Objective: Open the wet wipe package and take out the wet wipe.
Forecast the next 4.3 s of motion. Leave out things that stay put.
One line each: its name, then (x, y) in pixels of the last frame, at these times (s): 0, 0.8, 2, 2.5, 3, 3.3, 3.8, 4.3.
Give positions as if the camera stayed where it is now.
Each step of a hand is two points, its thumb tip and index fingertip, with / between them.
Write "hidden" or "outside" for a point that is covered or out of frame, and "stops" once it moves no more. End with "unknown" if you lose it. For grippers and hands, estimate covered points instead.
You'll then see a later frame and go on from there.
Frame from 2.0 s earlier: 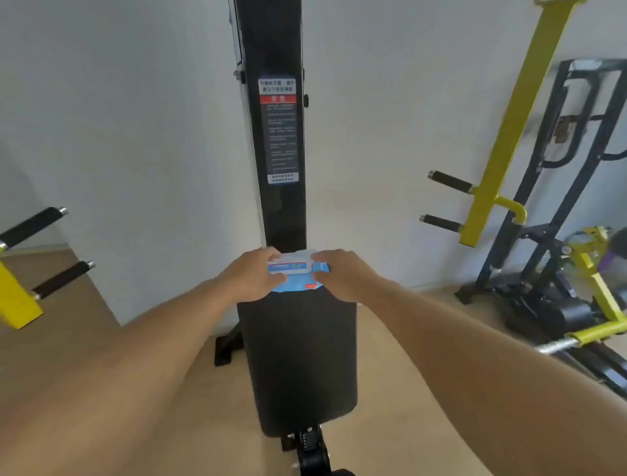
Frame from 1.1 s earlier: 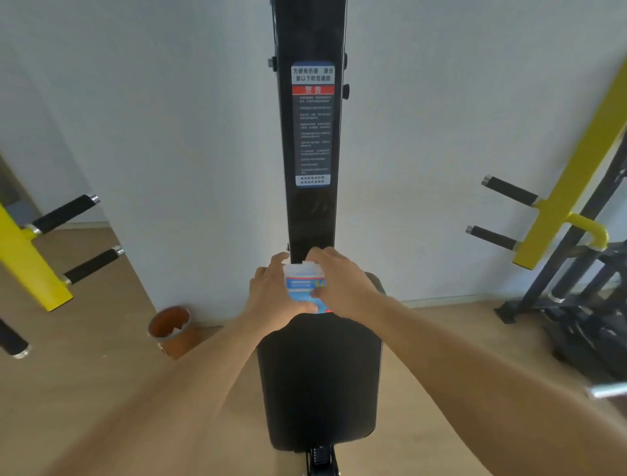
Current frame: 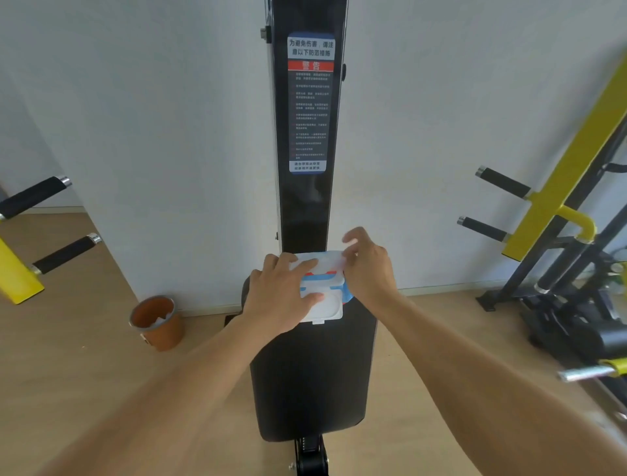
left hand: (321, 285)/(311, 254) (323, 290)/(306, 260) (310, 268)/(306, 268) (307, 263)/(300, 258) (305, 260)/(297, 248) (314, 261)/(310, 259) (318, 266)/(307, 260) (308, 249)/(305, 252)
right hand: (349, 248)/(340, 241) (320, 278)/(316, 262) (323, 251)/(320, 250) (335, 253)/(336, 258) (316, 253)/(315, 258) (327, 241)/(323, 244) (315, 250)/(319, 254) (315, 252)/(321, 254)

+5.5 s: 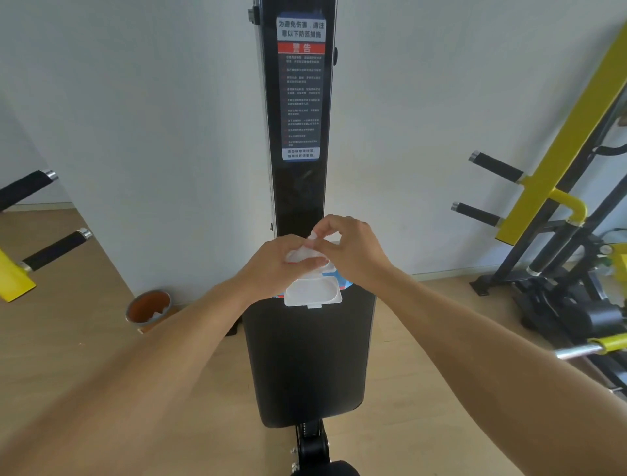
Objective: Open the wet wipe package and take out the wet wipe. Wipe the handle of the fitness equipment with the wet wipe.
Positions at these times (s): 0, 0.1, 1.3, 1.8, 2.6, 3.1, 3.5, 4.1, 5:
blue wet wipe package with white flip lid: (312, 277) (313, 275) (316, 274) (309, 273) (298, 277) (299, 278) (297, 274) (314, 270) (314, 270)
white wet wipe: (310, 248) (311, 245) (365, 300) (370, 306) (359, 309) (359, 301) (359, 293) (358, 280) (609, 410)
left hand: (319, 255)/(315, 250) (318, 250)/(315, 251) (321, 248)/(311, 237) (309, 251)/(311, 252) (294, 258)/(296, 257) (297, 247)/(297, 238) (286, 242)/(290, 241) (314, 227)/(306, 222) (597, 413)/(567, 417)
right hand: (308, 237)/(311, 239) (306, 233)/(310, 233) (337, 259)/(352, 252) (341, 258)/(322, 245) (321, 262)/(306, 248) (318, 266)/(296, 251) (317, 257)/(301, 235) (346, 243)/(358, 208) outside

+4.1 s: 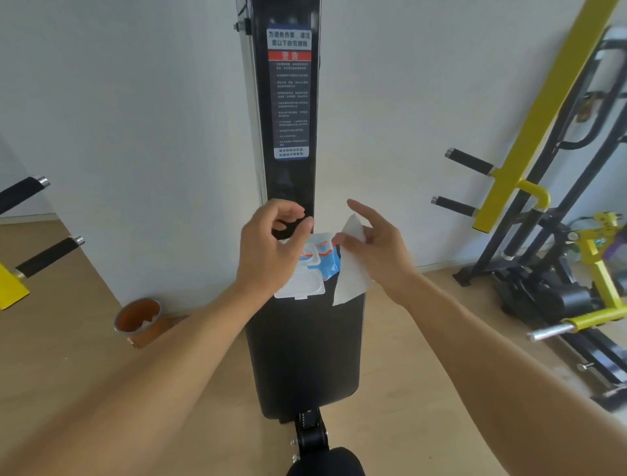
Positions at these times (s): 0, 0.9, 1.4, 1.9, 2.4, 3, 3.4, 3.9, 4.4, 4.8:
white wet wipe: (351, 265) (572, 367) (575, 343) (538, 278) (552, 250) (540, 250) (570, 213) (531, 218) (531, 220) (530, 232)
left hand: (309, 216)/(301, 213) (563, 371)/(539, 377) (564, 334)/(560, 317) (515, 272)/(524, 269) (548, 241)/(537, 245) (512, 255)/(509, 255) (513, 240)/(507, 229) (531, 216)/(522, 207) (553, 198)/(537, 192) (546, 206)/(538, 192)
right hand: (338, 231)/(348, 199) (597, 349)/(606, 350) (590, 336)/(575, 338) (549, 268)/(553, 274) (550, 241)/(545, 248) (554, 241)/(549, 244) (572, 208)/(570, 213) (531, 219)/(528, 216) (532, 222)/(527, 220) (528, 234)/(526, 225)

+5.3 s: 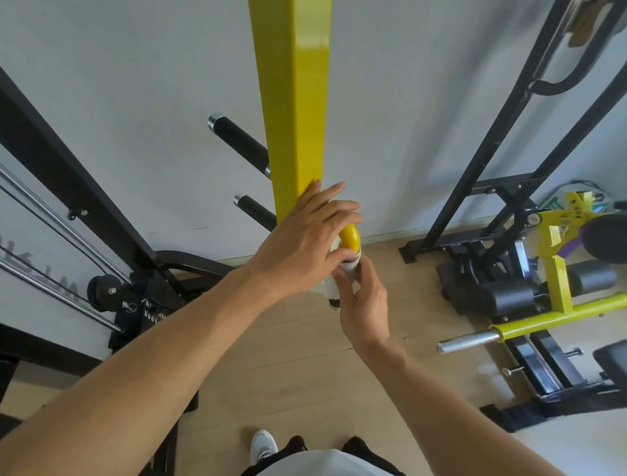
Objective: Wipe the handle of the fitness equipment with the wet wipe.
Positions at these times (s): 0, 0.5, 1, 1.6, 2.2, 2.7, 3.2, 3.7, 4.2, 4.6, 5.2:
white wet wipe: (340, 276) (328, 293) (335, 277) (310, 337) (248, 209) (245, 218) (245, 218) (242, 217) (253, 228) (264, 231) (253, 233)
left hand: (356, 251)/(359, 217) (357, 245)/(361, 212) (359, 250)/(363, 217) (243, 244)/(241, 240) (232, 201)/(236, 188) (248, 196)/(255, 193) (249, 198)/(254, 196) (247, 196)/(253, 196) (248, 198)/(254, 197) (244, 199)/(250, 196) (242, 199)/(246, 199)
right hand: (338, 271)/(339, 266) (336, 291)/(334, 284) (345, 272)/(339, 264) (320, 326)/(314, 339) (249, 229)/(258, 200) (255, 208)/(264, 205) (258, 219)/(271, 213) (255, 214)/(267, 209) (270, 223)/(279, 216) (286, 250)/(288, 229) (271, 246)/(270, 223)

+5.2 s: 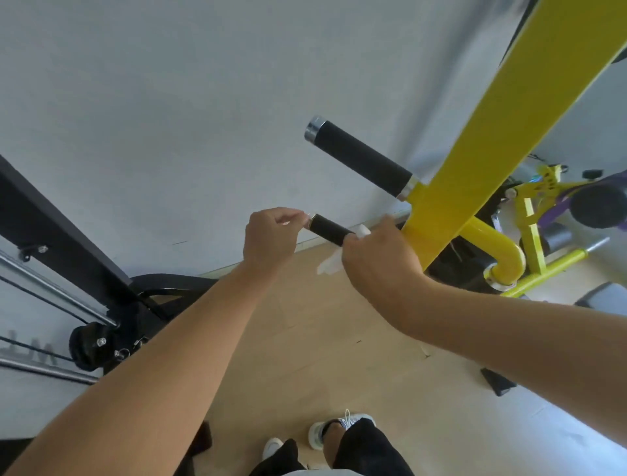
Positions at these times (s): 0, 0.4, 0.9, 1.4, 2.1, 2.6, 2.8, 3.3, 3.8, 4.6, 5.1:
white wet wipe: (339, 255) (314, 234) (330, 193) (324, 152) (310, 162) (307, 169) (308, 166) (300, 168) (296, 168) (344, 184) (368, 198)
left hand: (305, 213)/(304, 212) (304, 157)/(305, 196) (325, 140)/(332, 149) (325, 92)/(329, 87) (306, 110)/(322, 111) (306, 117)/(324, 121) (305, 117)/(320, 121) (304, 115)/(322, 114) (293, 111)/(313, 122) (294, 111)/(309, 113) (296, 112)/(314, 119)
right hand: (369, 268)/(357, 240) (337, 214)/(335, 198) (325, 232)/(355, 118) (346, 155)/(352, 115) (326, 149)/(334, 131) (316, 148)/(314, 134) (317, 148)/(332, 145) (309, 139)/(320, 123) (303, 150)/(314, 128) (362, 177)/(372, 152) (384, 204)/(379, 154)

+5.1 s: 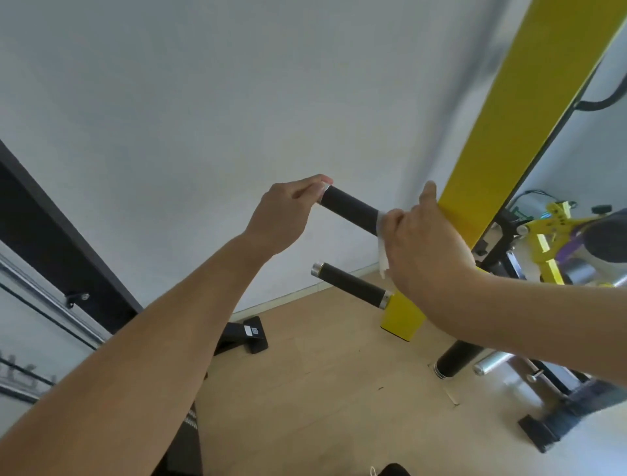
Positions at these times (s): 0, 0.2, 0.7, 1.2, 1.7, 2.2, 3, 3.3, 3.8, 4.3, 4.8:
white wet wipe: (382, 245) (325, 223) (318, 250) (325, 262) (325, 259) (364, 281) (448, 410) (505, 333) (474, 317) (465, 318) (475, 303)
left hand: (318, 178)/(332, 181) (323, 183)/(337, 183) (287, 232)/(299, 229) (318, 246)/(326, 247) (324, 248)/(334, 258) (330, 322)/(332, 322) (425, 378)/(427, 381) (461, 364)/(455, 353) (508, 298)/(515, 259) (476, 299)/(499, 249) (475, 304)/(498, 249)
right hand: (397, 250)/(389, 208) (345, 206)/(348, 193) (346, 247)/(326, 213) (332, 262)/(331, 246) (334, 262)/(340, 256) (377, 317)/(377, 289) (465, 387)/(454, 396) (503, 357)/(491, 360) (469, 322)/(457, 309) (452, 324)/(459, 320) (489, 305)/(463, 283)

